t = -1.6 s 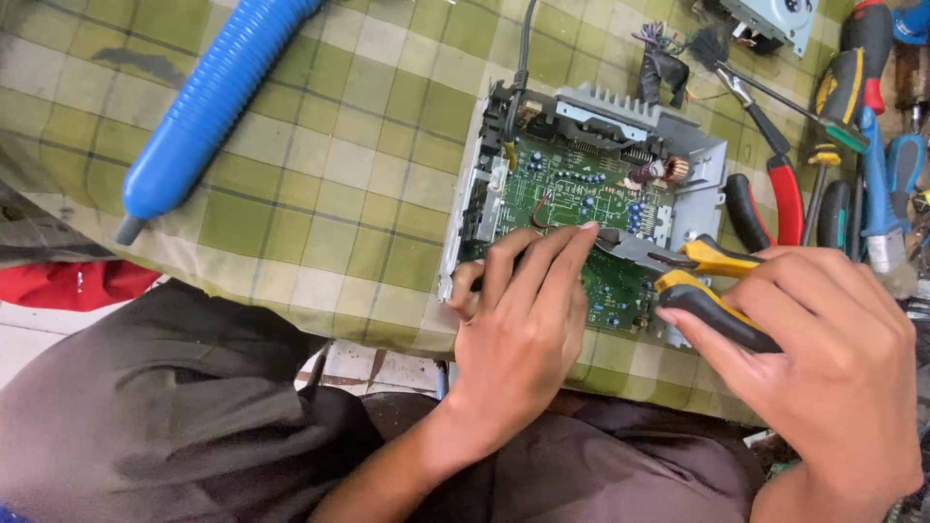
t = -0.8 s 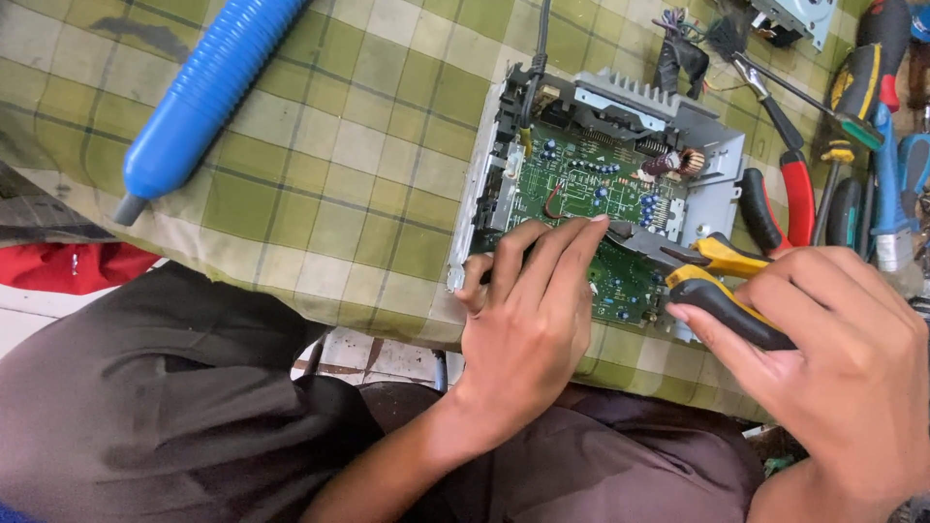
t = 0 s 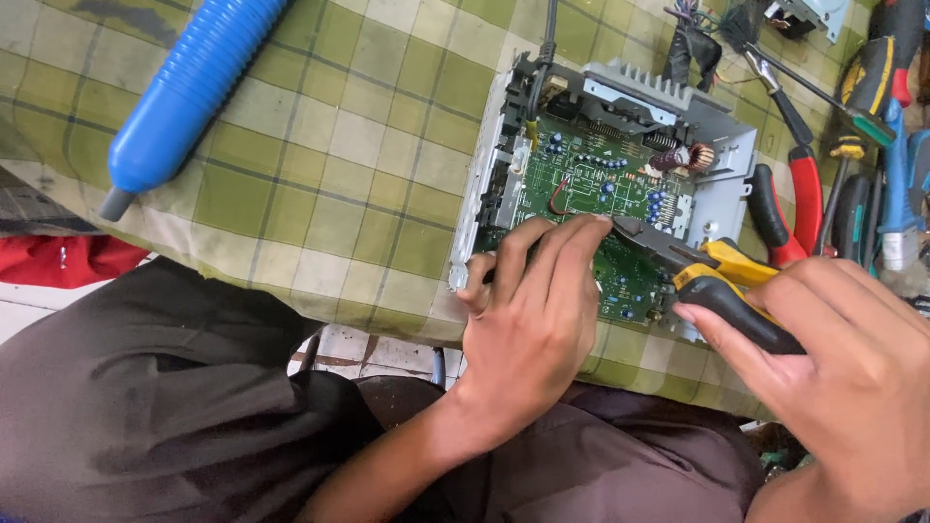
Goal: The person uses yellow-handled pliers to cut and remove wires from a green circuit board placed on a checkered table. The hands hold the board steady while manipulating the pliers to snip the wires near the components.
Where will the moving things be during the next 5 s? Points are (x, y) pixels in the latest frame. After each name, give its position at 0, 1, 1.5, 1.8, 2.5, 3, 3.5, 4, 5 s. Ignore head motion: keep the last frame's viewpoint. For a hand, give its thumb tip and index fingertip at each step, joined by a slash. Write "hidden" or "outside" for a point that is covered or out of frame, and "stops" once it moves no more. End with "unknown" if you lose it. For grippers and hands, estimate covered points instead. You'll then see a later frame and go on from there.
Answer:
yellow and black handled cutting pliers: (702, 263) (705, 261) (701, 264) (705, 264) (715, 253) (728, 269) (785, 316) (857, 351) (764, 276)
left hand: (570, 257)/(604, 222) (588, 268)/(603, 237) (590, 268)/(603, 237) (585, 261)/(602, 239) (584, 280)/(593, 238) (584, 285)/(601, 299) (609, 242)/(641, 267) (673, 291)/(650, 282) (614, 191)/(618, 219)
right hand: (683, 308)/(761, 322) (686, 309)/(754, 317) (685, 306)/(779, 268) (724, 301)/(754, 246) (743, 300)/(762, 236) (755, 297)/(803, 293) (762, 372)/(835, 361) (822, 398)/(912, 429) (749, 329)/(814, 324)

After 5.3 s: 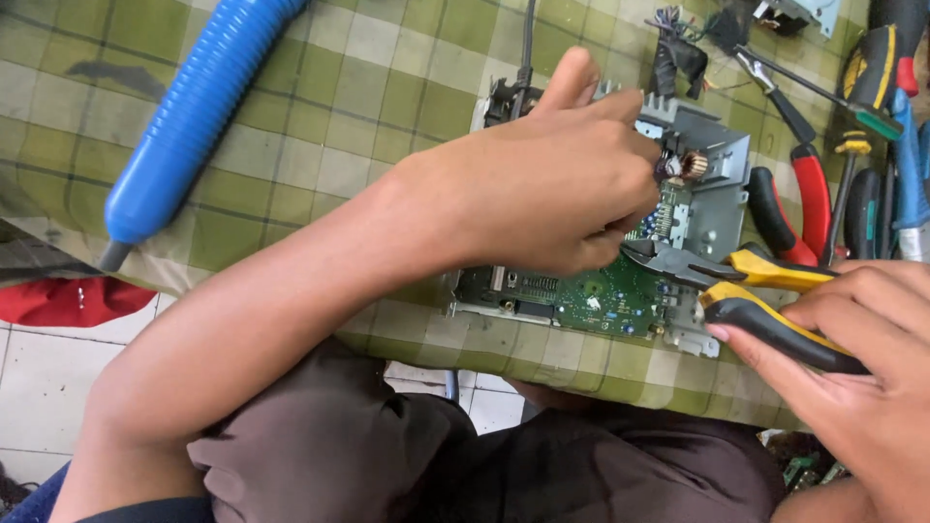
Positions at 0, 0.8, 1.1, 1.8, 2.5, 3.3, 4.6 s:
yellow and black handled cutting pliers: (727, 279) (706, 272) stops
left hand: (600, 208)/(563, 220) (576, 195)/(563, 207) (565, 192)/(560, 209) (558, 178)/(578, 207) (563, 182)/(583, 208) (566, 185)/(598, 202) (555, 187)/(573, 226)
right hand: (718, 332)/(782, 339) (696, 322)/(751, 333) (688, 316)/(741, 327) (702, 324)/(759, 318) (697, 320)/(750, 317) stops

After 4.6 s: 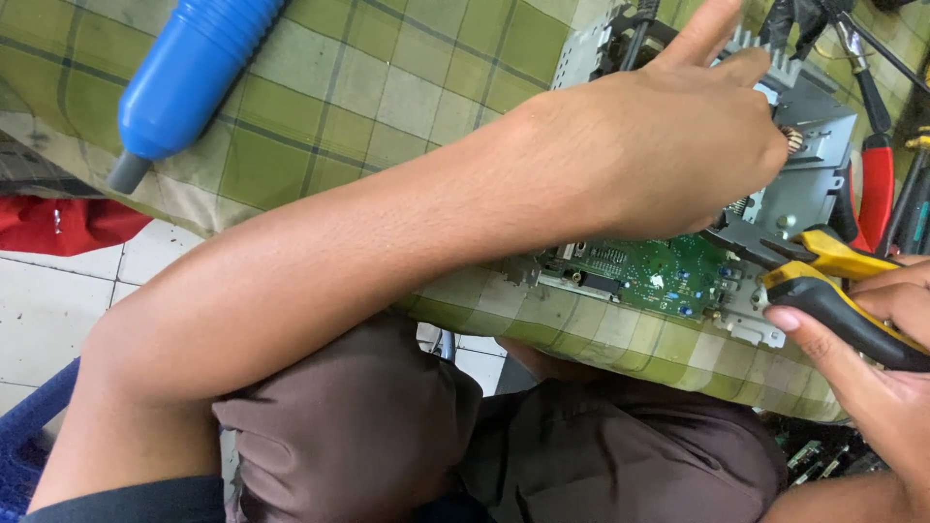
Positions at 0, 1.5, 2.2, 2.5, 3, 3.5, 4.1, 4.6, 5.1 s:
yellow and black handled cutting pliers: (799, 260) (804, 269) (801, 268) (874, 252) (829, 277) (799, 255) (802, 279) stops
left hand: (668, 148)/(676, 195) (667, 138)/(669, 187) (688, 144)/(667, 184) (662, 130)/(668, 186) (705, 177)/(695, 164) (720, 153)/(709, 152) (658, 166)/(677, 173) (656, 155)/(682, 166) (658, 145)/(674, 171)
right hand: (781, 312)/(836, 312) (799, 320)/(837, 278) (794, 311)/(842, 253) (859, 304)/(901, 232) (801, 332)/(880, 342) (773, 305)/(848, 321) (775, 328)/(856, 357) (773, 322)/(858, 353) (768, 316)/(852, 361)

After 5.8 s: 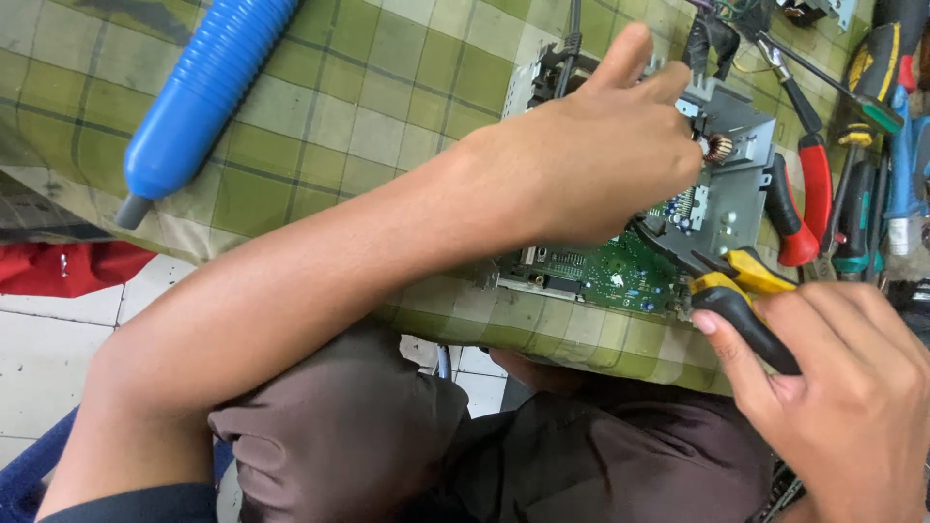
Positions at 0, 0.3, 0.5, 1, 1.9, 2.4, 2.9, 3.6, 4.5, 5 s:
yellow and black handled cutting pliers: (719, 273) (714, 296) (711, 302) (731, 294) (729, 286) (727, 286) (738, 293) (740, 278) (726, 287) (734, 295)
left hand: (591, 156)/(608, 191) (596, 162)/(611, 205) (592, 163)/(608, 203) (614, 192)/(607, 204) (605, 178)/(609, 212) (605, 183)/(610, 205) (627, 190)/(615, 210) (624, 205)/(607, 206) stops
right hand: (703, 307)/(768, 343) (690, 324)/(744, 370) (679, 328)/(729, 364) (701, 315)/(753, 347) (742, 319)/(787, 341) (749, 318)/(782, 346) (707, 326)/(761, 343) (750, 318)/(791, 327) (760, 325)/(786, 339) (708, 327)/(746, 344)

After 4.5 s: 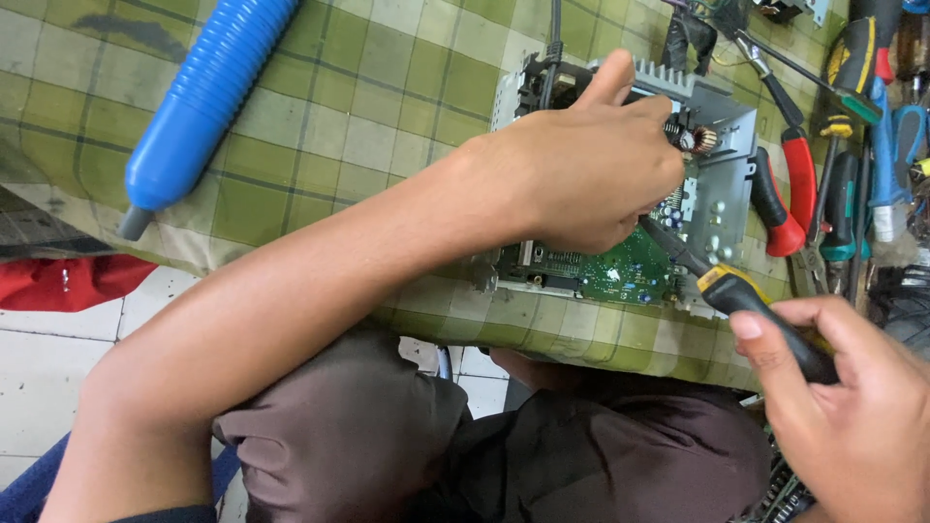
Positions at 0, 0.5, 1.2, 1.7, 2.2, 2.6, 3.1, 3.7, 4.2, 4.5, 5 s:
yellow and black handled cutting pliers: (713, 278) (720, 284) (859, 288) (823, 300) (670, 350) (662, 326) (655, 317) (680, 303) (679, 303) (676, 313) (668, 312)
left hand: (614, 193)/(596, 199) (612, 196)/(595, 204) (643, 187)/(603, 211) (619, 172)/(609, 195) (636, 188)/(601, 208) (642, 202)/(599, 204) (647, 202)/(619, 197) (600, 169)/(634, 212) (651, 197)/(610, 191) (642, 190)/(610, 187) (644, 193)/(606, 186)
right hand: (747, 312)/(773, 325) (696, 316)/(734, 331) (858, 342)/(871, 314) (867, 361)/(836, 346) (646, 389)/(676, 398) (614, 358)/(648, 375) (612, 347)/(643, 362) (661, 338)/(690, 356) (662, 336)/(685, 349) (652, 347)/(674, 359) (637, 347)/(663, 356)

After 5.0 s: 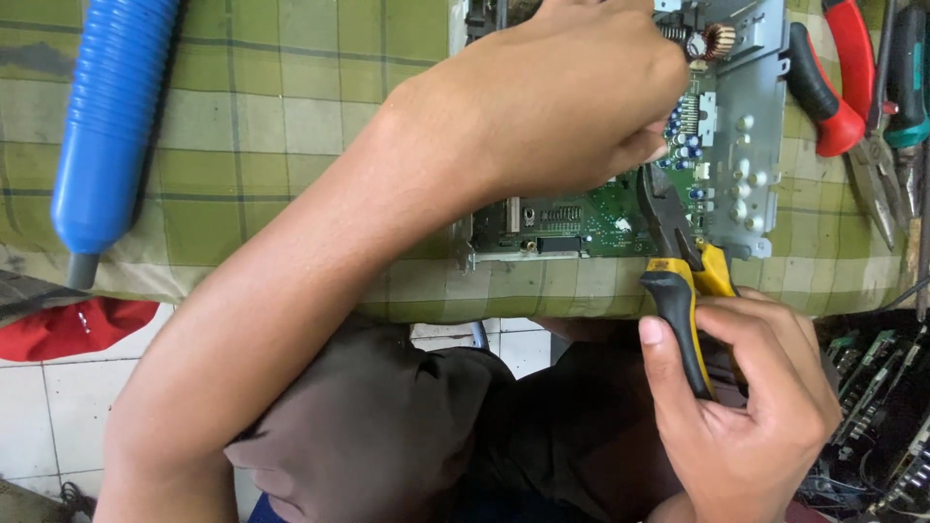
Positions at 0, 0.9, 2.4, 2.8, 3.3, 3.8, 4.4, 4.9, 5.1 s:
left hand: (641, 125)/(592, 126) (628, 112)/(588, 121) (632, 106)/(606, 119) (616, 105)/(593, 123) (637, 115)/(614, 113) (587, 118)/(605, 143) (637, 113)/(608, 121) (640, 110)/(605, 119) (640, 102)/(601, 117)
right hand: (653, 313)/(687, 318) (631, 306)/(667, 312) (675, 305)/(707, 311) (671, 303)/(702, 306) (652, 299)/(687, 310) (665, 295)/(697, 308) (666, 314)/(698, 314) (652, 317)/(690, 320) (650, 315)/(683, 322)

